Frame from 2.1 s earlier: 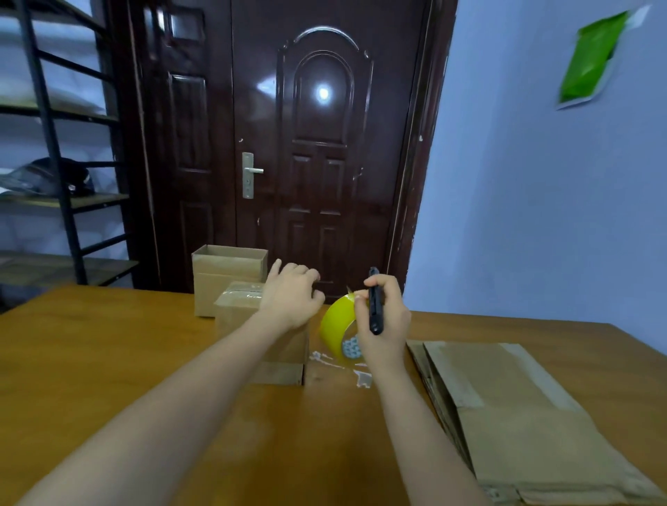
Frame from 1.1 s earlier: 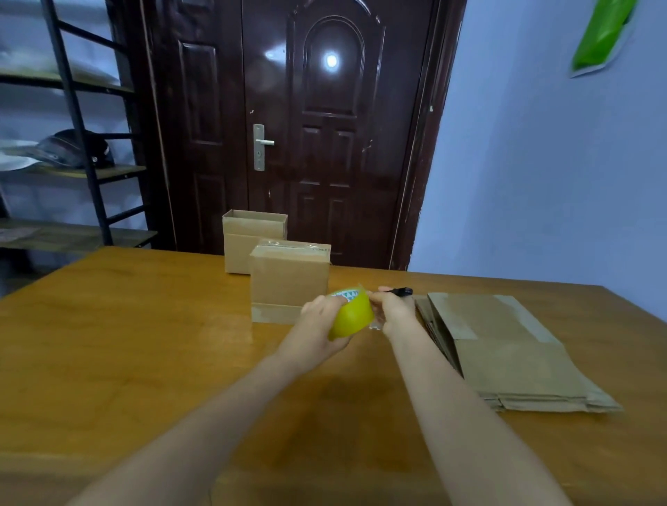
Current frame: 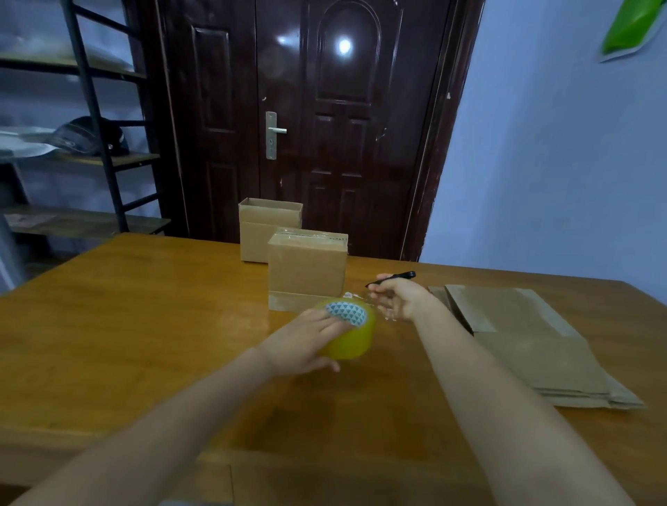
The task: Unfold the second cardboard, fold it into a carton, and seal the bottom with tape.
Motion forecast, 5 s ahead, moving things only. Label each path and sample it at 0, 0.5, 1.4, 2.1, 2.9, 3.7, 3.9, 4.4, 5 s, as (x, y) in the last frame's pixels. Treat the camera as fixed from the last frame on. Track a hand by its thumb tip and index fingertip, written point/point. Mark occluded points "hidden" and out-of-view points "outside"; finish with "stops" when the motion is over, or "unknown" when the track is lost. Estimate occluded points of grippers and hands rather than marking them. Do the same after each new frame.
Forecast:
yellow tape roll: (347, 328) (326, 345) stops
black pen-shaped cutter: (392, 279) (397, 255) (347, 232) (421, 231) (395, 266) (370, 268) (377, 269) (402, 244) (520, 282)
brown cardboard carton: (306, 271) (306, 271) (309, 271) (371, 187) (362, 222) (345, 223) (351, 230) stops
left hand: (346, 363)/(354, 322) (318, 274)/(310, 268) (304, 229)/(283, 241) (335, 214)/(333, 175) (345, 251)/(327, 226) (331, 253)/(309, 232) (330, 254)/(310, 228) (349, 268)/(355, 229) (457, 295)/(463, 258)
right hand: (375, 294)/(373, 282) (395, 239)/(377, 255) (328, 230)/(344, 245) (421, 195)/(406, 202) (396, 232)/(390, 250) (370, 240)/(372, 258) (377, 240)/(379, 256) (397, 242)/(396, 240) (531, 283)/(526, 284)

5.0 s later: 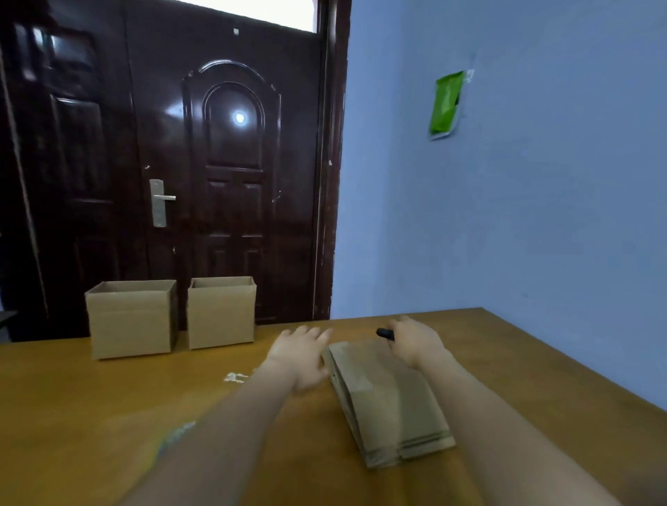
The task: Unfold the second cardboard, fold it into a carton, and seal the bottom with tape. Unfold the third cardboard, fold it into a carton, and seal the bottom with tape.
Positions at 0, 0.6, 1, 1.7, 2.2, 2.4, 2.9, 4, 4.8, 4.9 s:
black pen-shaped cutter: (386, 334) (430, 365) (430, 319) (230, 264) (191, 303) (206, 303) (239, 338) (244, 315) (233, 320) (233, 320)
brown cardboard carton: (388, 396) (399, 393) (390, 361) (197, 297) (180, 336) (188, 338) (192, 345) (194, 345) (187, 345) (187, 345)
left hand: (328, 360)/(331, 320) (361, 389)/(347, 365) (363, 339)/(350, 319) (181, 258)/(179, 249) (173, 282)/(171, 275) (200, 271)/(198, 251) (127, 292)/(151, 288) (154, 322)/(162, 312) (152, 314)/(166, 310) (153, 311)/(167, 311)
right hand: (393, 334)/(391, 334) (440, 371)/(434, 374) (430, 330)/(431, 338) (185, 280)/(212, 239) (154, 341)/(190, 269) (170, 333)/(204, 288) (191, 348)/(216, 312) (217, 308)/(224, 290) (213, 312)/(212, 310) (213, 312)/(211, 313)

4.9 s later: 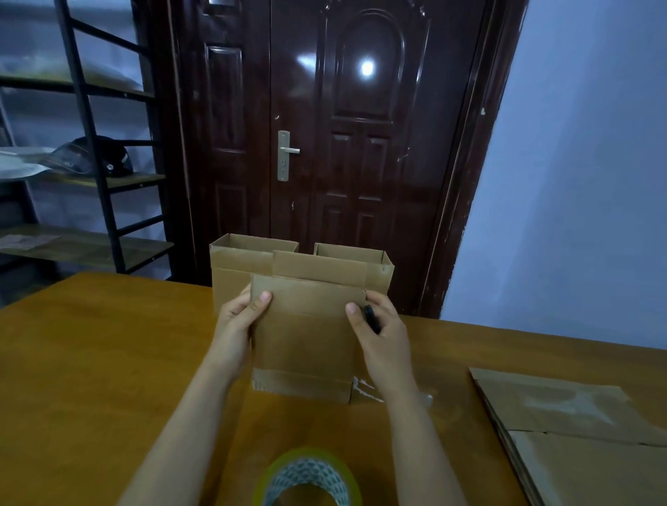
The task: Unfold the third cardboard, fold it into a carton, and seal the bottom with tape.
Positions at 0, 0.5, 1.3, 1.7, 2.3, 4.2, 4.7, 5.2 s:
yellow tape roll: (307, 487) (307, 487) (307, 487) (307, 487) (307, 487) (307, 493) (323, 418) (337, 373)
black pen-shaped cutter: (372, 319) (378, 312) (375, 307) (372, 305) (369, 307) (404, 401) (409, 448) (415, 438)
brown cardboard carton: (307, 333) (310, 334) (310, 337) (308, 341) (309, 340) (298, 319) stops
left hand: (275, 291)/(290, 288) (275, 289)/(272, 269) (275, 291)/(259, 252) (275, 292)/(279, 266) (272, 286)/(276, 300) outside/(362, 465) (324, 433)/(338, 371) (278, 371)/(291, 360)
right hand: (348, 302)/(343, 301) (349, 302)/(348, 295) (353, 300)/(365, 276) (356, 298)/(368, 273) (356, 296)/(349, 301) (396, 400)/(401, 419) (372, 377)/(358, 412) (359, 391)/(364, 397)

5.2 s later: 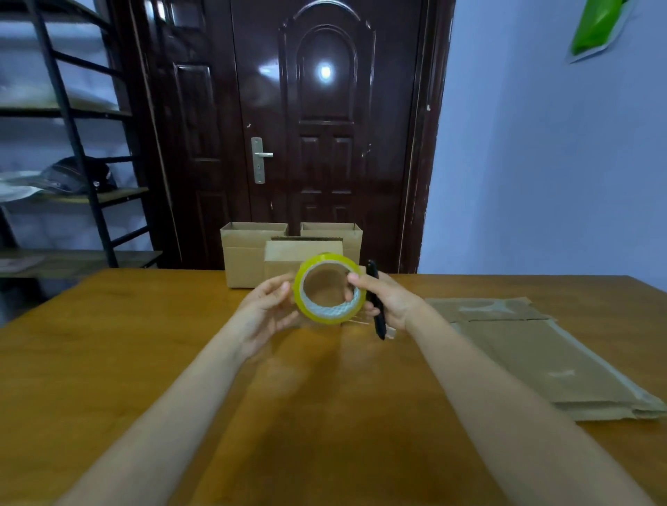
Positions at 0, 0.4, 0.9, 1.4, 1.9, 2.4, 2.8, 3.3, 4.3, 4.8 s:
yellow tape roll: (329, 289) (332, 285) (333, 280) (338, 276) (342, 280) (340, 281) (339, 279) (339, 260) (387, 255) (399, 229)
black pen-shaped cutter: (376, 300) (374, 286) (373, 266) (376, 263) (379, 263) (376, 261) (376, 261) (376, 242) (416, 233) (399, 195)
left hand: (292, 287)/(300, 280) (290, 294)/(298, 296) (289, 271)/(320, 300) (297, 299)/(323, 300) (310, 285)/(330, 305) (308, 315)/(317, 306) (274, 285)/(295, 313) (300, 293)/(301, 282) (233, 199)/(234, 185) (254, 208)/(256, 203)
right hand: (342, 276)/(346, 290) (338, 271)/(341, 275) (331, 256)/(343, 268) (333, 254)/(341, 265) (335, 259)/(340, 267) (335, 259)/(338, 266) (333, 257)/(333, 264) (335, 245)/(345, 247) (375, 208)/(392, 242) (375, 199)/(400, 210)

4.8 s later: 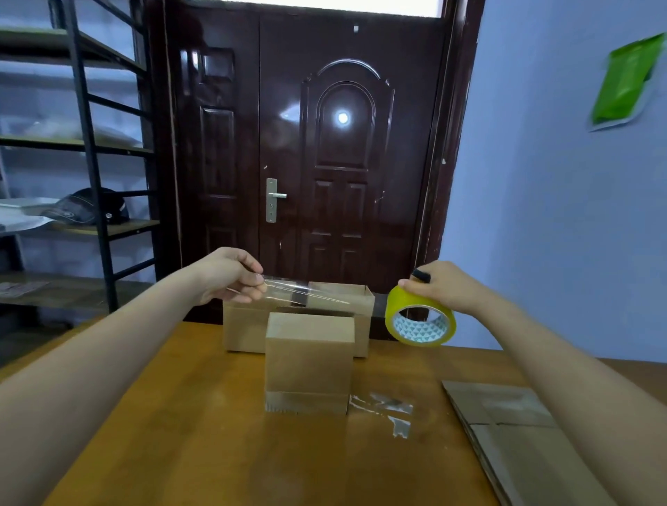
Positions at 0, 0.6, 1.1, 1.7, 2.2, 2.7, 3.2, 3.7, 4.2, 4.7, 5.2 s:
yellow tape roll: (420, 316) (423, 307) (431, 314) (431, 317) (429, 319) (416, 317) (406, 323) (402, 328) (409, 312) (408, 308) (399, 318)
black pen-shaped cutter: (422, 278) (418, 270) (422, 276) (427, 279) (427, 277) (412, 277) (404, 282) (400, 288) (434, 292) (433, 289) (423, 298)
left hand: (260, 280)/(263, 273) (266, 278)/(270, 268) (285, 300)/(285, 293) (291, 305)/(292, 304) (284, 313)/(284, 314) (275, 312)/(281, 314) (270, 312)/(271, 311) (267, 311)/(264, 301) (281, 280)/(270, 253) (286, 316)/(268, 252) (283, 320)/(257, 262)
right hand: (394, 280)/(423, 295) (395, 277)/(419, 287) (402, 281)/(425, 294) (406, 284)/(433, 296) (405, 283)/(429, 297) (390, 283)/(416, 294) (382, 287)/(404, 302) (377, 292)/(400, 306) (395, 272)/(412, 293) (395, 269)/(411, 290) (383, 279)/(399, 299)

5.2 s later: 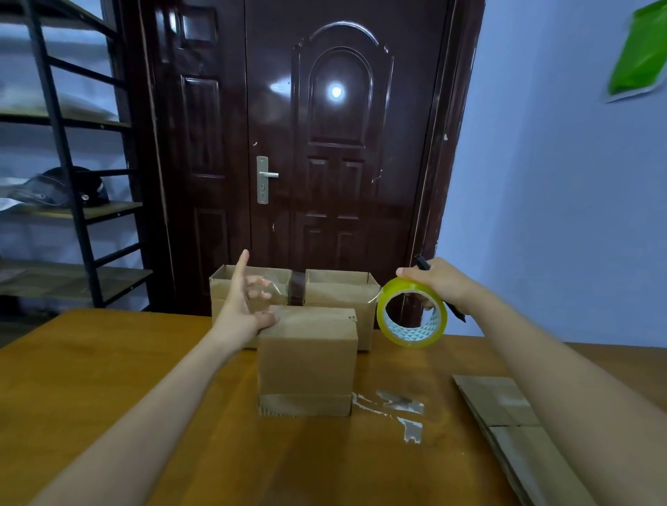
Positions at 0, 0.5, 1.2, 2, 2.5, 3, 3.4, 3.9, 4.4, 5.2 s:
yellow tape roll: (412, 312) (398, 325) (398, 333) (388, 347) (388, 347) (387, 349) (386, 350) (385, 352) (387, 353) (383, 361)
black pen-shaped cutter: (440, 289) (423, 298) (425, 307) (409, 319) (410, 319) (411, 320) (410, 325) (411, 329) (413, 330) (411, 338)
left hand: (279, 316)/(248, 249) (279, 317)/(241, 250) (277, 315)/(241, 251) (276, 316)/(242, 252) (258, 279)/(235, 248) (247, 300)/(236, 258) (248, 320)/(243, 282) (263, 321)/(251, 290) (241, 310)/(248, 311) (270, 316)/(267, 301)
right hand: (393, 268)/(412, 291) (377, 283)/(398, 303) (379, 290)/(392, 311) (369, 306)/(388, 325) (368, 307)/(391, 324) (370, 307)/(389, 326) (370, 310)/(383, 329) (369, 309)/(387, 330) (370, 311)/(390, 329) (369, 316)/(389, 336)

